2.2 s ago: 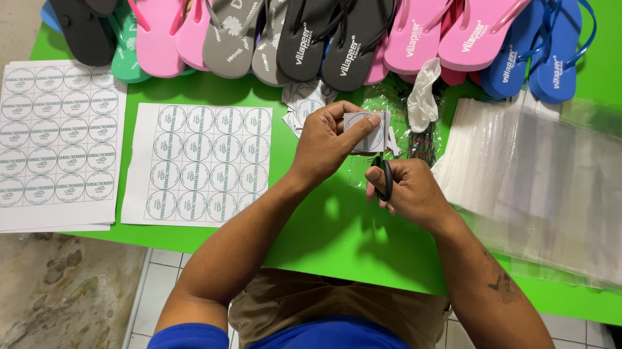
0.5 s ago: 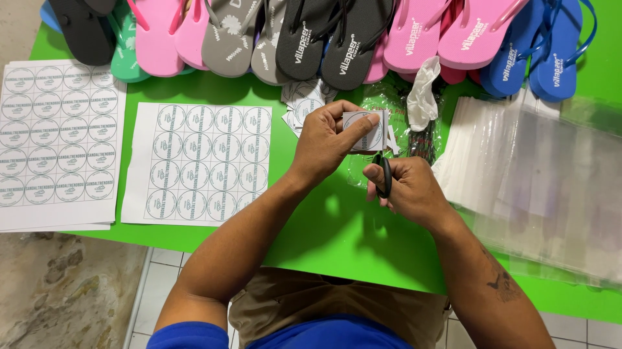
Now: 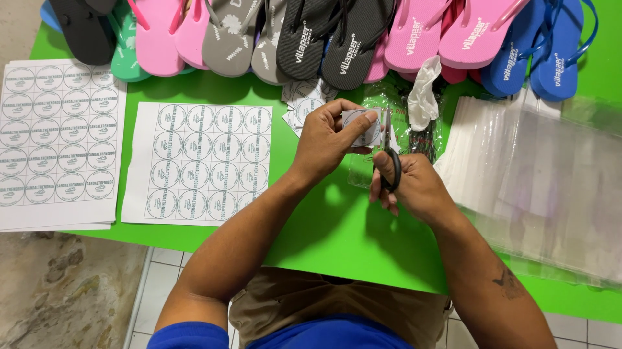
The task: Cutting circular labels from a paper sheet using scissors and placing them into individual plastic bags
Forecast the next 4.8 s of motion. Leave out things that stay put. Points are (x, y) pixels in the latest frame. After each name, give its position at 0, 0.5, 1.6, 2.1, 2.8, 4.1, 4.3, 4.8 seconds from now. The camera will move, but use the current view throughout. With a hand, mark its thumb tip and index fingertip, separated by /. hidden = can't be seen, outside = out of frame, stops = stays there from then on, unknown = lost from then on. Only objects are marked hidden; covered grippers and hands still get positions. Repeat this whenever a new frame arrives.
black-handled scissors: (388, 150) (451, 135) (427, 131) (381, 161) stops
small square paper label with round logo: (362, 128) (374, 135) (372, 113) (361, 107) stops
left hand: (375, 116)/(370, 117) (385, 147)/(382, 115) (380, 120)/(374, 123) (370, 110)/(363, 118) stops
right hand: (376, 150)/(372, 191) (394, 137)/(416, 127) (402, 140)/(392, 143) (372, 163)/(368, 190) (371, 163)/(373, 196) stops

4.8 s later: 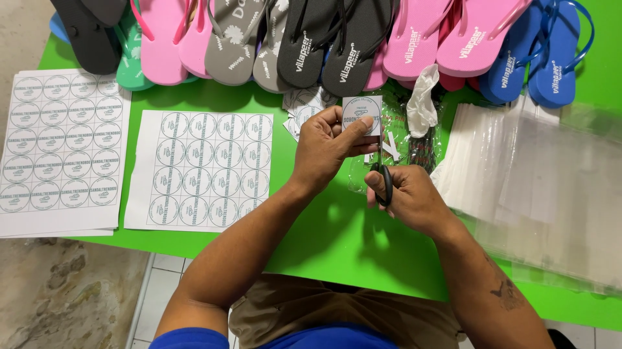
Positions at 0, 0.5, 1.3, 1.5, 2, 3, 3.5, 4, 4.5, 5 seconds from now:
small square paper label with round logo: (362, 116) (361, 116) (360, 123) (359, 123) (359, 122) (358, 124) (360, 129) stops

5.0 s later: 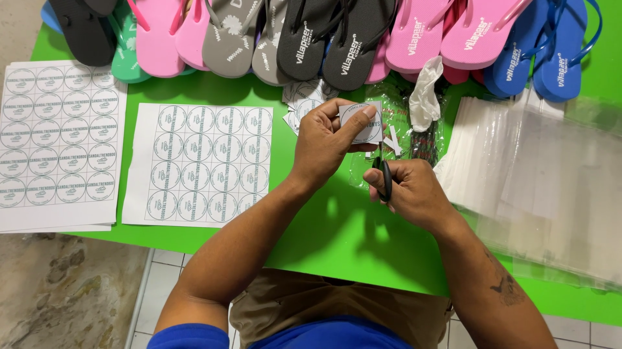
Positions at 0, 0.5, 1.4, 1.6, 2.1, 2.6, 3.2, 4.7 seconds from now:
black-handled scissors: (381, 157) (382, 157) (382, 156) (382, 156) (381, 157) (383, 157) (383, 156) (464, 136)
small square paper label with round logo: (360, 123) (363, 127) (363, 128) (363, 127) (362, 128) (364, 131) (364, 131) (390, 146)
left hand: (374, 109)/(368, 112) (376, 114)/(370, 119) (376, 114)/(370, 117) (375, 114)/(370, 117) (372, 113)/(367, 114) (376, 116)/(371, 117) (377, 116)/(372, 116) (392, 137)/(387, 136)
right hand: (365, 170)/(372, 196) (366, 167)/(372, 196) (366, 167)/(372, 196) (366, 167)/(372, 196) (365, 169)/(371, 195) (366, 165)/(370, 194) (366, 165)/(370, 195) (408, 134)/(435, 125)

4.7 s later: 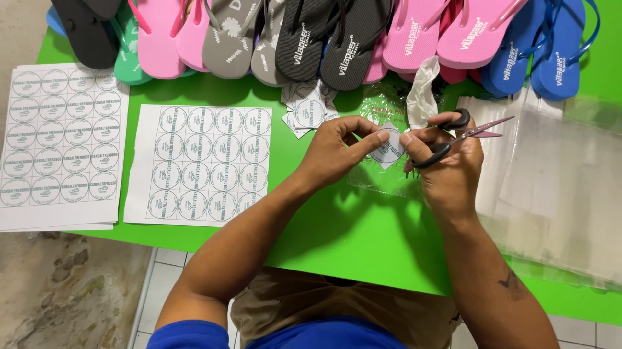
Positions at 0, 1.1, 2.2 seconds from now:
black-handled scissors: (459, 135) (443, 142) (433, 142)
small square paper label with round logo: (387, 145) (307, 112) (307, 112)
shorter sheet of circular labels: (199, 166) (199, 166) (210, 185)
left hand: (388, 136)/(383, 135) (294, 97)/(284, 102) (272, 136)/(256, 130)
right hand: (404, 133)/(430, 123) (391, 140)/(415, 127) (384, 147)/(408, 133)

